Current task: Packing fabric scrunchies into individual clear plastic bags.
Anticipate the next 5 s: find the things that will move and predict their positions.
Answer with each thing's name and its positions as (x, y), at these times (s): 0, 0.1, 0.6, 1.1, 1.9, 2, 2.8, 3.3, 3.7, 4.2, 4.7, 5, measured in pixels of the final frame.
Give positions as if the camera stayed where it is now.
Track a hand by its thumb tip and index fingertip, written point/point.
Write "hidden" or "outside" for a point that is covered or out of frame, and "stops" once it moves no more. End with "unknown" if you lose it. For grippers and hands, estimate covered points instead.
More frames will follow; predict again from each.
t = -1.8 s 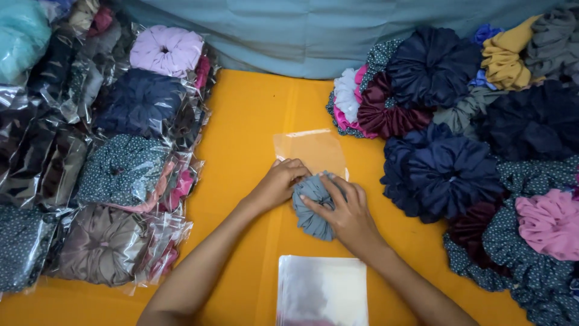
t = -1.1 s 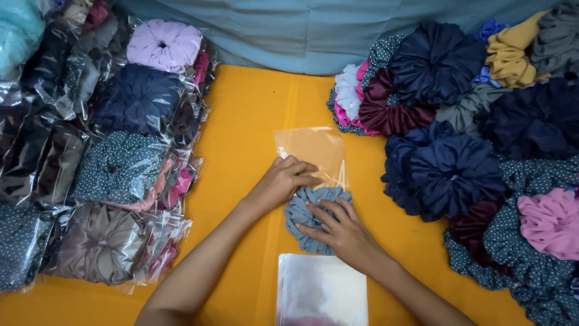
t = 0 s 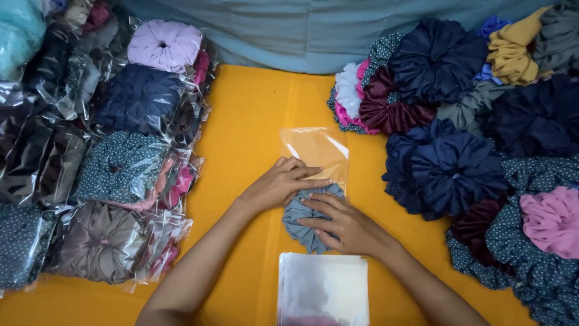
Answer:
grey fabric scrunchie: (314, 216) (314, 214) (323, 200) (329, 190) (331, 187) (332, 187) (333, 179) (334, 180) (332, 178) (331, 179) (326, 177) (325, 175)
clear plastic bag: (314, 165) (315, 165) (320, 160) (322, 157) (326, 153) (326, 154) (327, 159) (329, 161) (327, 163) (325, 167) stops
left hand: (303, 186)/(329, 182) (302, 186)/(329, 182) (305, 179)/(326, 171) (306, 173)/(304, 170) (308, 186)/(302, 167) (307, 184)/(301, 165) (308, 178)/(308, 169) (319, 191)/(312, 170) (314, 186)/(310, 170) (308, 193)/(307, 177) (316, 241)/(325, 215) (313, 244)/(323, 217)
right hand: (314, 230)/(298, 222) (318, 222)/(300, 218) (325, 208)/(312, 200) (338, 195)/(317, 183) (356, 189)/(349, 173) (352, 188)/(365, 161) (353, 179)/(362, 165) (363, 176)/(364, 166) (357, 180)/(362, 168) (355, 188)/(360, 174) (329, 211)/(322, 189) (313, 204)/(319, 174)

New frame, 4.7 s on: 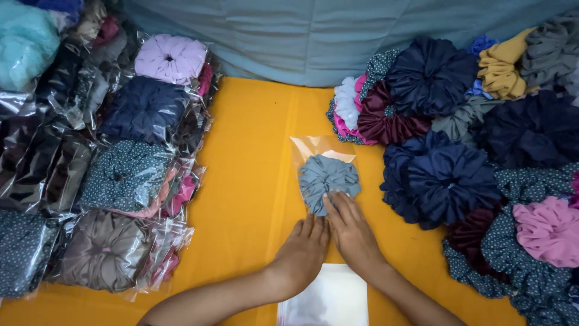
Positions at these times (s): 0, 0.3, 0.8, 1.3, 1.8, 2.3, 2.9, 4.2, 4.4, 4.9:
grey fabric scrunchie: (328, 185) (328, 183) (322, 171) (319, 183) (317, 178) (316, 175) (317, 175) (324, 178) stops
clear plastic bag: (327, 176) (326, 176) (322, 175) (320, 186) (319, 187) (319, 186) (319, 187) (323, 189) stops
left hand: (319, 249)/(327, 223) (315, 252)/(325, 225) (312, 247)/(322, 222) (316, 264)/(320, 235) (313, 259)/(319, 236) (311, 261)/(319, 238) (314, 262)/(321, 239) (333, 176)/(342, 157) (339, 191)/(345, 161) (338, 190)/(352, 173)
right hand: (331, 219)/(324, 197) (316, 212)/(322, 182) (312, 194)/(308, 166) (308, 207)/(306, 183) (309, 201)/(304, 175) (307, 197)/(304, 170) (298, 194)/(300, 167) (302, 226)/(315, 194) stops

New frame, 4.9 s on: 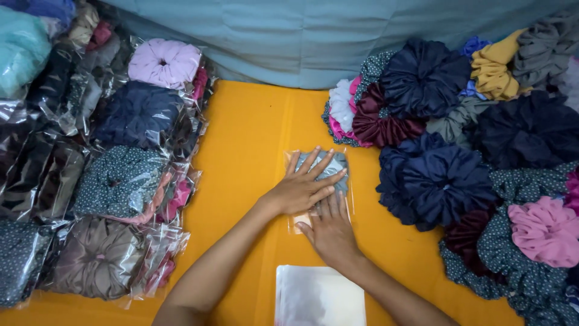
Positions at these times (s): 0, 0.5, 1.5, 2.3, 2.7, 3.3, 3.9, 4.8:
clear plastic bag: (318, 189) (319, 188) (319, 189) (319, 186) (319, 187) (316, 187) (318, 180) (321, 177)
left hand: (331, 190)/(345, 172) (332, 193)/(346, 174) (331, 192)/(347, 176) (333, 197)/(345, 177) (333, 200)/(346, 177) (331, 202)/(343, 179) (331, 203)/(344, 180) (284, 219)/(300, 205)
right hand: (297, 223)/(309, 197) (295, 223)/(308, 197) (288, 241)/(304, 213) (353, 206)/(355, 188) (352, 204)/(354, 189) (354, 211)/(344, 206) (347, 206)/(346, 204) (348, 200)/(349, 197)

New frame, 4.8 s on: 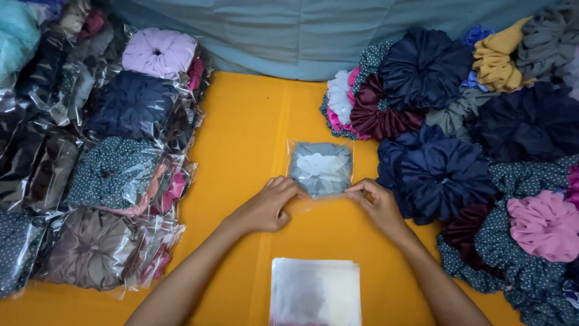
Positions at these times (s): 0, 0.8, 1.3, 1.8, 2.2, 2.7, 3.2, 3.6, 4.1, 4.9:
grey fabric scrunchie: (320, 169) (324, 168) (324, 168) (326, 168) (325, 167) (325, 162) (324, 182) (320, 187) stops
clear plastic bag: (320, 172) (324, 168) (324, 168) (326, 168) (325, 167) (325, 163) (324, 182) (320, 188) stops
left hand: (283, 214)/(299, 201) (300, 192)/(299, 191) (301, 192)/(297, 187) (300, 190)/(300, 189) (299, 200)/(303, 182) (295, 182)/(301, 171) (301, 160)/(300, 158) (297, 162)/(290, 154) (295, 164)/(293, 156) (323, 185)/(321, 159)
right hand: (348, 195)/(348, 192) (354, 189)/(357, 182) (356, 189)/(362, 182) (356, 191)/(347, 185) (344, 202)/(344, 181) (354, 189)/(347, 175) (357, 161)/(354, 159) (348, 166)/(349, 164) (345, 167)/(347, 165) (353, 164)/(354, 164)

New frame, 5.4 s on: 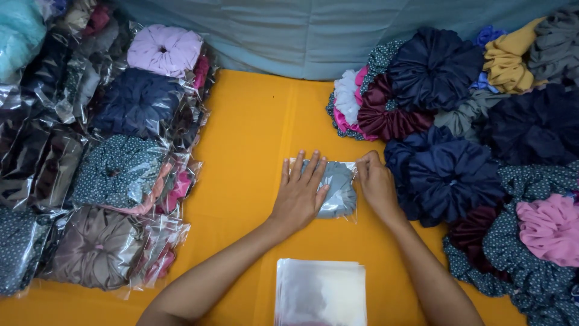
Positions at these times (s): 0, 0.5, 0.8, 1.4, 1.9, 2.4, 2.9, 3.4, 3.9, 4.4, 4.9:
grey fabric scrunchie: (323, 189) (321, 190) (321, 189) (322, 189) (322, 189) (322, 190) (321, 190) (320, 192) (319, 193) (320, 196) (294, 177)
clear plastic bag: (322, 190) (321, 190) (321, 189) (322, 189) (322, 189) (322, 190) (321, 190) (320, 192) (319, 193) (320, 196) (294, 177)
left hand: (327, 185)/(325, 160) (328, 187)/(325, 161) (327, 187)/(325, 162) (327, 187)/(325, 161) (327, 187)/(325, 161) (327, 187)/(325, 162) (327, 188)/(325, 162) (327, 189)/(323, 163) (325, 189)/(324, 163) (318, 192)/(314, 183) (299, 198)/(296, 173)
right hand: (360, 161)/(363, 164) (355, 167)/(357, 157) (330, 193)/(332, 166) (329, 195)/(331, 167) (328, 196)/(332, 168) (328, 196)/(332, 167) (328, 196)/(332, 168) (328, 196)/(331, 169) (328, 197)/(331, 172) (324, 222)/(329, 185) (303, 203)/(304, 167)

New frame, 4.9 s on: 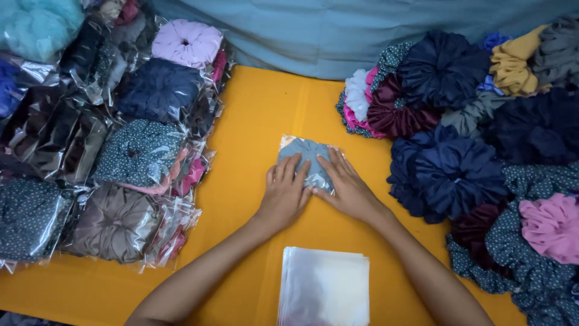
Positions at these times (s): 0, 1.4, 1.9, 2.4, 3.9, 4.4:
grey fabric scrunchie: (308, 166) (260, 92) (255, 84) (254, 83) (259, 84) (259, 84)
clear plastic bag: (308, 166) (260, 92) (255, 84) (254, 82) (260, 84) (260, 84)
left hand: (311, 188)/(309, 163) (256, 109)/(249, 88) (253, 101)/(246, 80) (251, 98)/(245, 78) (298, 105)/(300, 84) (435, 156)/(446, 148)
right hand: (314, 193)/(317, 158) (259, 108)/(266, 78) (256, 100)/(261, 70) (253, 98)/(259, 68) (327, 134)/(327, 101) (505, 140)/(518, 114)

